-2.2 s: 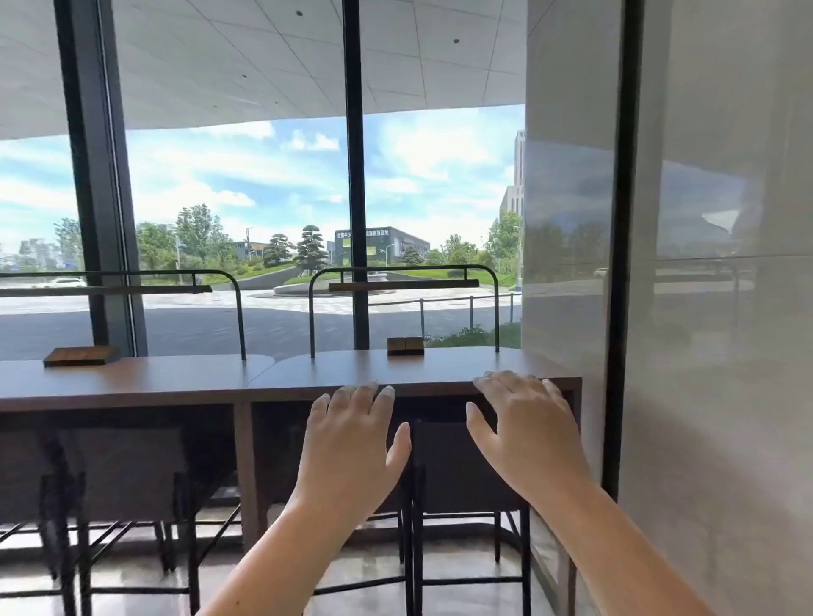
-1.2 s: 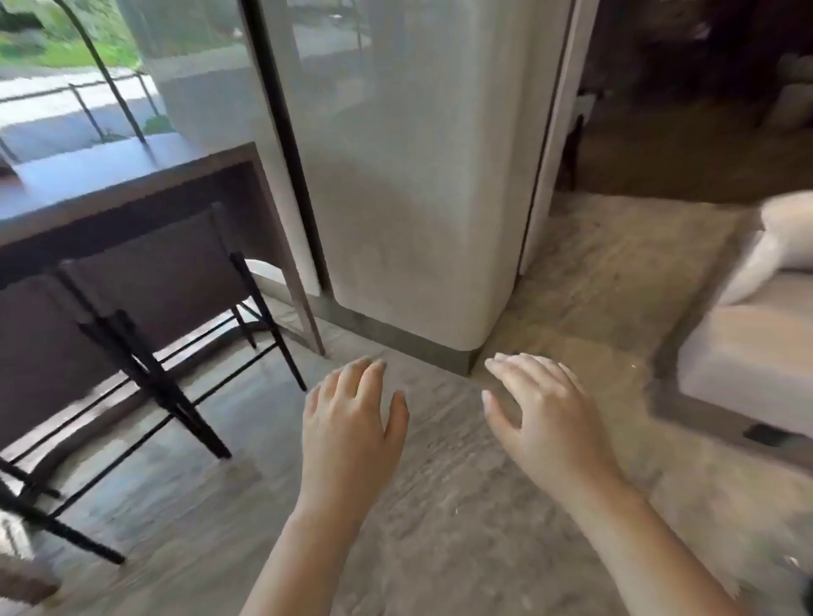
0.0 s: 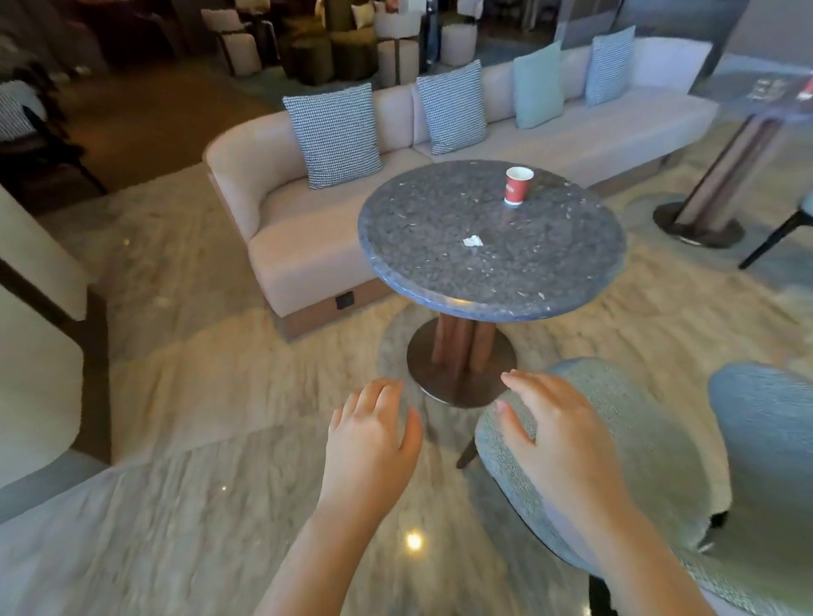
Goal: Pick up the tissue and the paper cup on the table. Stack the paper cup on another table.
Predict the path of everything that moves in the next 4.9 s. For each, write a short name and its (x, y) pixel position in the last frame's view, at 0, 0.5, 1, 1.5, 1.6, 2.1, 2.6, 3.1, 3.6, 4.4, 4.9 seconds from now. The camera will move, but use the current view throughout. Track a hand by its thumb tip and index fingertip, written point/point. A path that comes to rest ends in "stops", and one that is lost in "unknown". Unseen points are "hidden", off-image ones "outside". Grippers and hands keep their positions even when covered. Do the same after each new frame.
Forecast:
crumpled white tissue: (473, 241) (473, 241) (473, 241) (473, 241) (473, 241) (479, 243) (505, 236) (511, 232) (508, 236) (500, 207) (512, 262)
red paper cup: (517, 185) (517, 185) (517, 185) (517, 185) (517, 185) (517, 185) (517, 185) (521, 183) (522, 187) (494, 178) (509, 231)
left hand: (408, 415)/(400, 391) (388, 279)/(390, 266) (401, 217)/(405, 208) (443, 187)/(446, 181) (446, 185)/(449, 180) (469, 182)/(475, 178) (500, 177)/(498, 161) (525, 183)/(518, 164) (526, 185)/(520, 171) (490, 177)/(498, 157) (494, 228)/(522, 210)
right hand: (504, 413)/(506, 385) (446, 283)/(450, 268) (452, 230)/(459, 222) (471, 231)/(480, 228) (469, 235)/(480, 231) (475, 244)/(483, 246) (500, 239)/(503, 239) (508, 234)/(512, 234) (507, 237)/(508, 238) (499, 211)/(496, 204) (508, 265)/(508, 255)

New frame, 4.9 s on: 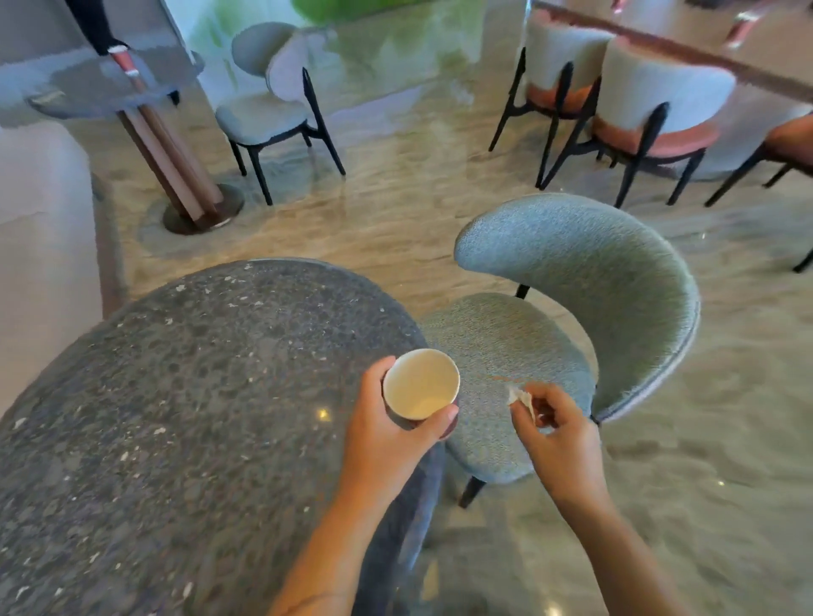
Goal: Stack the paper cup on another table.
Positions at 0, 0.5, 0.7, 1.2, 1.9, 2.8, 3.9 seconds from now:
crumpled white tissue: (520, 398) outside outside outside outside (566, 0) outside
red paper cup: (420, 389) (765, 396) outside outside (797, 81) (532, 46) (318, 33)
left hand: (457, 414)/(405, 359) outside/(766, 355) outside outside outside/(797, 56) (552, 25)/(524, 31) (327, 18)/(308, 20)
right hand: (506, 403)/(513, 401) outside outside outside outside (553, 27)/(560, 17) (329, 9)/(332, 6)

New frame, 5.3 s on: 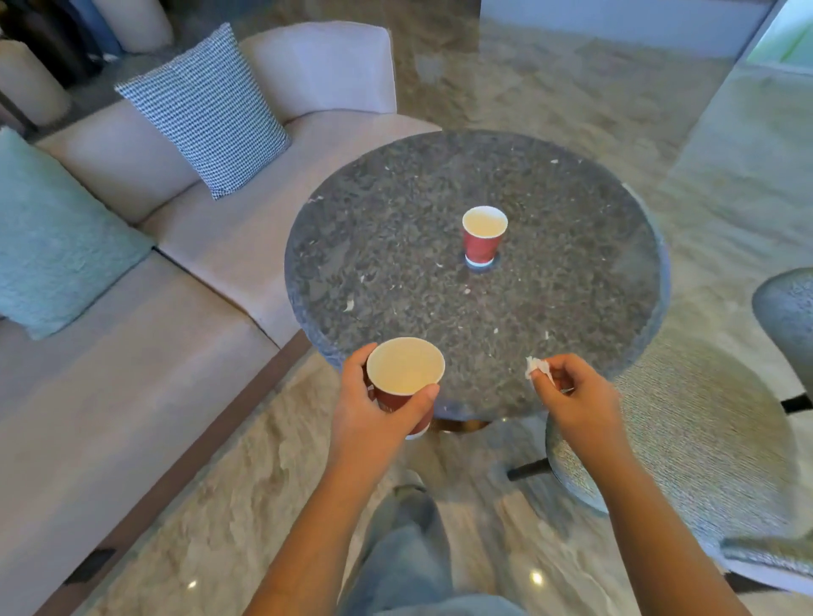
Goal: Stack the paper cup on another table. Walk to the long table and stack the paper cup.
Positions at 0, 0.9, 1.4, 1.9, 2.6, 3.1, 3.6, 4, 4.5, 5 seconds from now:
crumpled white tissue: (539, 368) (490, 292) (485, 292) (485, 292) (485, 292) (485, 292) (485, 292) (485, 292) (485, 292) (483, 308)
red paper cup: (405, 381) (425, 253) (426, 240) (426, 234) (434, 233) (434, 224) (437, 221) (436, 219) (426, 240) (420, 258)
red paper cup: (483, 236) (483, 236) (483, 236) (483, 233) (476, 188) (457, 218) (448, 222) (447, 225) (432, 239) (428, 257)
left hand: (433, 390)/(381, 344) (442, 257)/(413, 231) (443, 248)/(416, 219) (443, 243)/(414, 213) (451, 251)/(433, 211) (460, 239)/(445, 197) (464, 227)/(443, 199) (463, 229)/(443, 196) (445, 254)/(428, 214) (439, 270)/(423, 233)
right hand: (530, 369)/(535, 376) (498, 309)/(504, 307) (480, 238)/(516, 218) (466, 234)/(499, 209) (473, 190)/(493, 159) (460, 217)/(459, 187) (451, 223)/(445, 196) (451, 231)/(448, 199) (484, 284)/(486, 269) (478, 314)/(485, 307)

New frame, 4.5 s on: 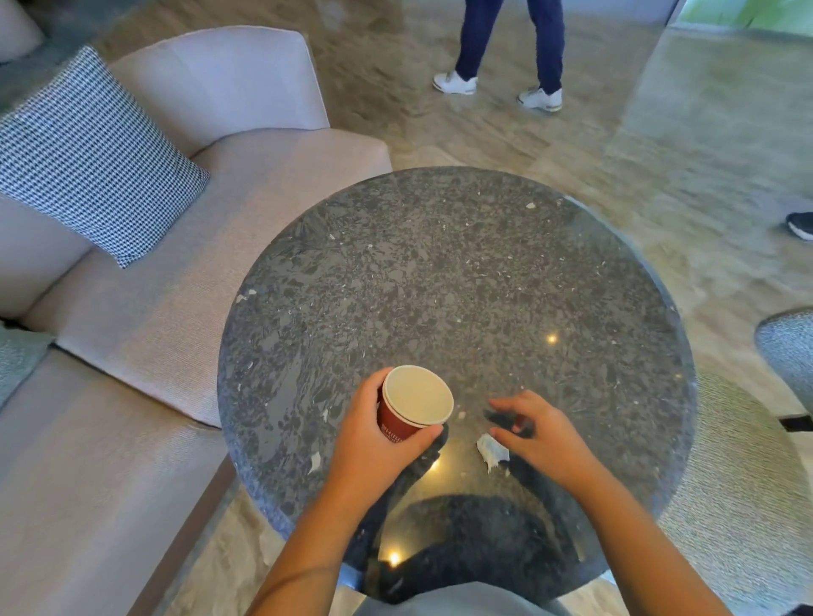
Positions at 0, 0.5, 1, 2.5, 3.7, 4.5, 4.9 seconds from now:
crumpled white tissue: (493, 451) (490, 454) (505, 489) hidden hidden hidden hidden
red paper cup: (410, 415) (406, 442) (415, 484) hidden hidden hidden hidden
red paper cup: (415, 399) (412, 425) (422, 468) hidden hidden hidden hidden
left hand: (439, 430)/(406, 377) (434, 455)/(403, 401) (442, 500)/(414, 443) unknown
right hand: (488, 429)/(485, 400) (483, 455)/(488, 439) (503, 481)/(506, 492) unknown

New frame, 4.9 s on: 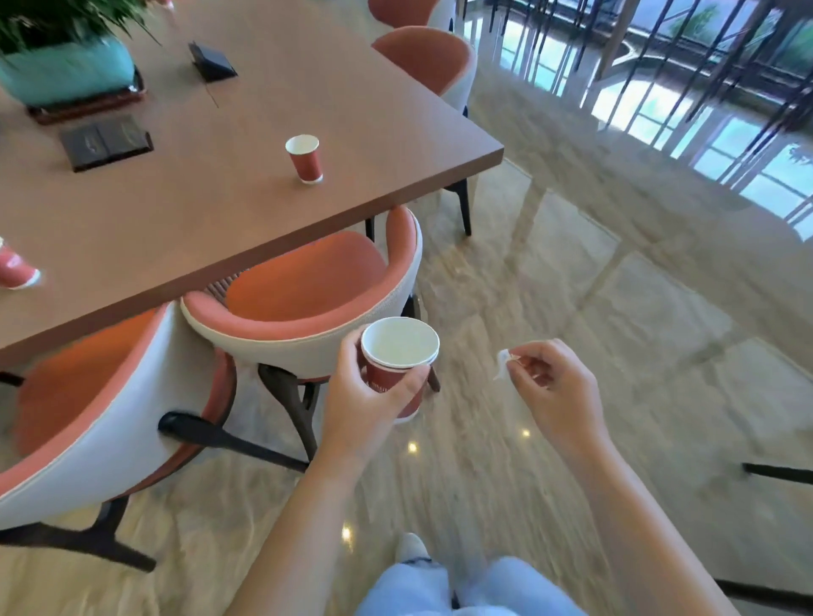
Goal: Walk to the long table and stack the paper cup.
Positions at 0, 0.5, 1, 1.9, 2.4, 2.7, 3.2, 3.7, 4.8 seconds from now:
crumpled white tissue: (504, 362) (495, 176) (443, 107) (353, 144) (345, 148) (339, 130) stops
red paper cup: (398, 371) (424, 199) (388, 141) (301, 153) (298, 146) (288, 138) (283, 152) (291, 148) (298, 115)
red paper cup: (400, 349) (424, 185) (385, 131) (297, 146) (292, 141) (282, 133) (277, 146) (287, 143) (298, 110)
red paper cup: (305, 159) (305, 159) (305, 159) (305, 159) (305, 159) (305, 159) (305, 158) (303, 135) (302, 107)
left hand: (431, 369)/(391, 330) (445, 196)/(411, 177) (406, 130)/(369, 128) (317, 150)/(284, 141) (311, 142)/(278, 137) (302, 131)/(269, 132) (299, 145)/(261, 143) (308, 141)/(269, 142) (320, 106)/(283, 100)
right hand: (508, 366)/(508, 361) (494, 205)/(494, 192) (444, 147)/(443, 132) (364, 167)/(359, 164) (355, 169)/(353, 165) (319, 150)/(319, 134) (304, 164)/(299, 139) (306, 133)/(300, 116) (321, 100)/(283, 87)

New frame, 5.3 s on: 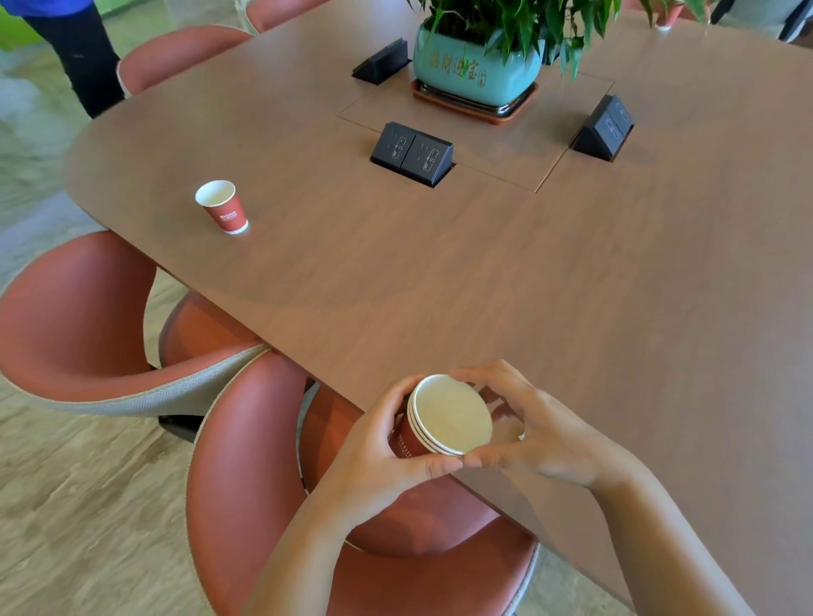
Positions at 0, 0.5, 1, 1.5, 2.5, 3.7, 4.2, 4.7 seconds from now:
crumpled white tissue: (521, 436) (521, 436) (536, 444) (490, 459) outside outside (52, 209) (164, 227)
red paper cup: (419, 429) (417, 428) (409, 457) (327, 517) outside outside outside (55, 180)
red paper cup: (433, 422) (426, 417) (413, 444) (331, 502) outside outside outside (61, 175)
red paper cup: (448, 414) (432, 407) (416, 433) (332, 490) outside outside outside (62, 168)
left hand: (468, 460)/(445, 375) (453, 446)/(423, 377) (439, 468)/(400, 410) (363, 526)/(317, 463) outside outside outside (56, 184)/(75, 166)
right hand: (459, 459)/(446, 375) (490, 430)/(493, 382) (524, 449)/(524, 433) (485, 458)/(476, 454) (22, 561)/outside outside (82, 211)/(70, 206) (183, 232)/(174, 228)

